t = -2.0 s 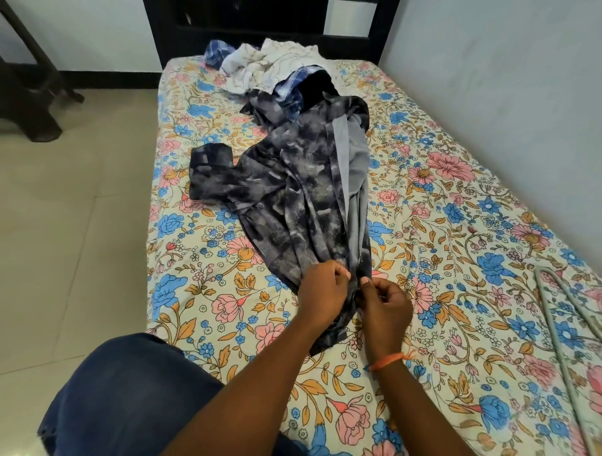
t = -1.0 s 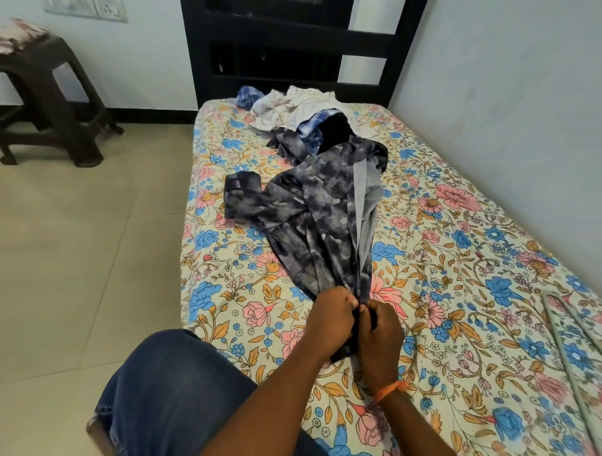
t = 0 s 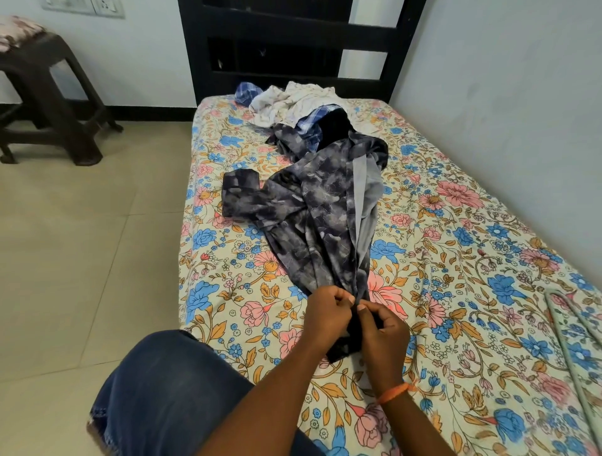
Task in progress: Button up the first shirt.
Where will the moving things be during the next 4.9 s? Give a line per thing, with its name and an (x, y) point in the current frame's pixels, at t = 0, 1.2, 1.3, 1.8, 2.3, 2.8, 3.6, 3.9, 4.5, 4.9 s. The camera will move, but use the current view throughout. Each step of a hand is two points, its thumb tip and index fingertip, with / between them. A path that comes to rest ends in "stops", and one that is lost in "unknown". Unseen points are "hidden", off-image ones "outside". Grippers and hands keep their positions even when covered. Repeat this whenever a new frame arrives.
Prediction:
left hand: (349, 295)/(354, 300) (352, 296)/(354, 304) (350, 297)/(354, 301) (348, 284)/(353, 294) (348, 276)/(356, 288) (347, 280)/(351, 295) (360, 287)/(370, 283) (352, 261)/(351, 256) (356, 283)/(353, 288) (355, 289)/(356, 295)
right hand: (361, 307)/(359, 301) (352, 306)/(355, 303) (352, 305)/(355, 303) (352, 295)/(357, 294) (351, 292)/(357, 289) (356, 292)/(352, 293) (363, 271)/(363, 272) (365, 273)/(365, 275) (366, 292)/(368, 289) (359, 297)/(357, 291)

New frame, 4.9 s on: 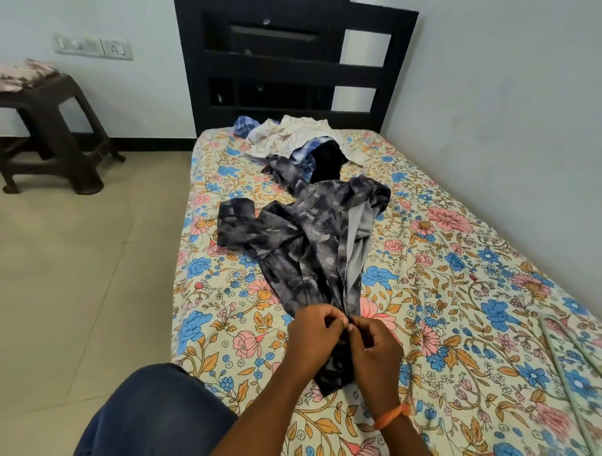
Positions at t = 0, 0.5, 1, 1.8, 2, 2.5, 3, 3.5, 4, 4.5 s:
left hand: (347, 317)/(348, 323) (343, 315)/(347, 322) (339, 315)/(343, 318) (335, 313)/(338, 327) (330, 311)/(335, 325) (332, 312)/(339, 316) (337, 309)/(341, 321) (343, 316)/(340, 314) (329, 284)/(334, 278) (347, 285)/(352, 284)
right hand: (352, 326)/(349, 320) (357, 325)/(350, 318) (346, 329)/(346, 321) (338, 327)/(343, 322) (337, 325)/(343, 320) (339, 323)/(343, 319) (350, 315)/(348, 327) (358, 293)/(352, 302) (360, 288)/(360, 288) (359, 293)/(358, 293)

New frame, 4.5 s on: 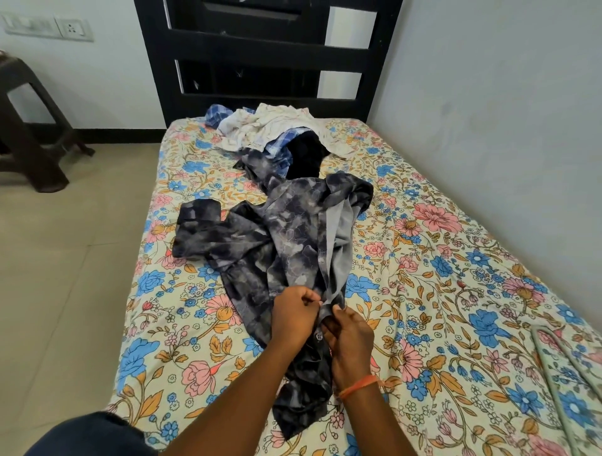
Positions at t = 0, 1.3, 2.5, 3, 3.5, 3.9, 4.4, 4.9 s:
dark grey patterned shirt: (282, 257) (272, 270) (269, 269) (269, 267) stops
left hand: (319, 300)/(323, 301) (299, 338)/(302, 335) (293, 333)/(296, 314) (297, 338)/(294, 320) (292, 334)/(296, 321) (288, 327)/(285, 301) (289, 328)/(273, 291) (288, 331)/(279, 298)
right hand: (332, 309)/(331, 310) (319, 342)/(321, 344) (304, 347)/(305, 341) (296, 345)/(298, 345) (293, 346)/(298, 341) (293, 347)/(296, 344) (296, 341)/(296, 341) (306, 345)/(301, 343)

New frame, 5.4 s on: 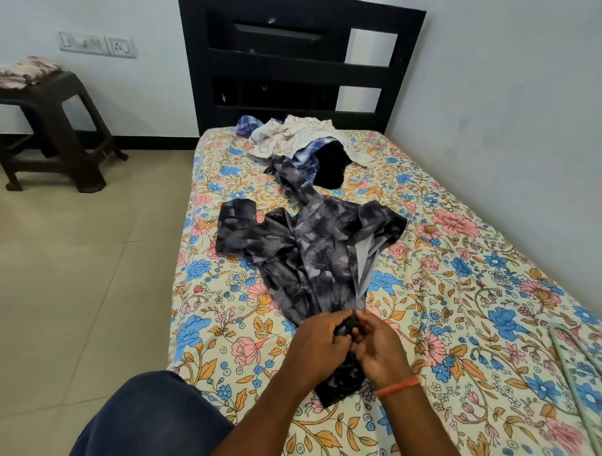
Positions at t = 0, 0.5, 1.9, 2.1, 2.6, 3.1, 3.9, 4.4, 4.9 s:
left hand: (345, 332)/(360, 311) (349, 329)/(355, 308) (345, 322)/(348, 332) (344, 323)/(342, 332) (345, 321)/(352, 333) (341, 323)/(347, 330) (335, 318)/(338, 336) (331, 314)/(336, 325) (343, 329)/(345, 327)
right hand: (353, 314)/(352, 314) (362, 325)/(357, 325) (360, 325)/(359, 324) (359, 326)/(361, 323) (356, 326)/(356, 322) (348, 337)/(346, 333) (340, 333)/(340, 331) (340, 329)/(337, 332) (371, 312)/(368, 313)

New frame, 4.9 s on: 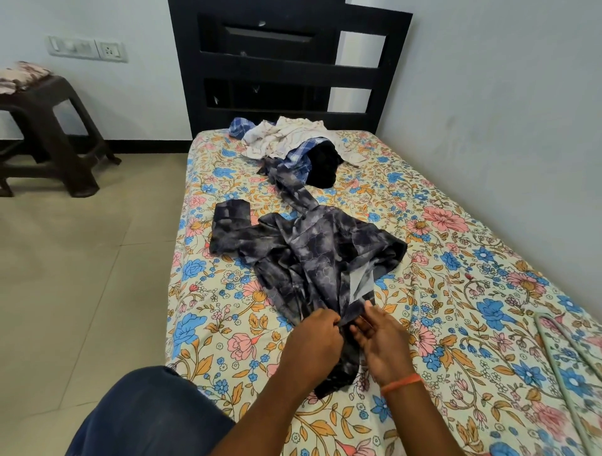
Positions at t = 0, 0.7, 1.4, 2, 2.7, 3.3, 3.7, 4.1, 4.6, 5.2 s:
dark grey patterned shirt: (310, 263) (316, 256) (314, 259) (295, 249) (312, 268) (308, 268) (315, 267) (314, 263) (321, 242) (326, 261)
left hand: (335, 321)/(337, 320) (338, 282)/(336, 278) (371, 295)/(369, 291) (374, 224)/(371, 234) (344, 321)/(345, 331) (332, 309)/(337, 314) (332, 311)/(333, 318) (334, 300)/(335, 312) (353, 253)/(352, 265) (354, 320)/(357, 295)
right hand: (362, 305)/(359, 306) (378, 306)/(374, 304) (364, 305)/(362, 305) (387, 242)/(386, 241) (350, 332)/(349, 331) (364, 323)/(359, 323) (386, 306)/(398, 298) (386, 284)/(392, 289) (390, 187)/(403, 172) (387, 302)/(378, 317)

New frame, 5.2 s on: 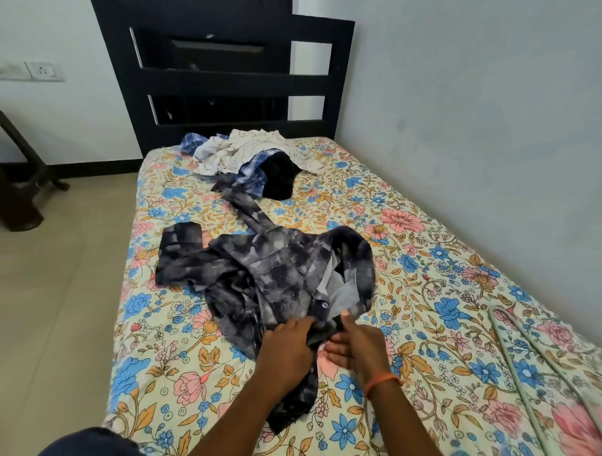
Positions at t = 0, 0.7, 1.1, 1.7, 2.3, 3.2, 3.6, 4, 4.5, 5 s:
left hand: (309, 341)/(312, 313) (317, 329)/(323, 327) (330, 329)/(332, 332) (327, 332)/(328, 336) (323, 328)/(323, 339) (327, 330)/(329, 341) (324, 332)/(330, 337) (326, 334)/(332, 340) (324, 332)/(325, 350) (320, 328)/(323, 341)
right hand: (343, 317)/(335, 333) (338, 338)/(340, 335) (334, 337)/(336, 335) (342, 340)/(342, 338) (347, 345)/(347, 338) (334, 343)/(332, 341) (338, 347)/(333, 342) (331, 346)/(333, 344) stops

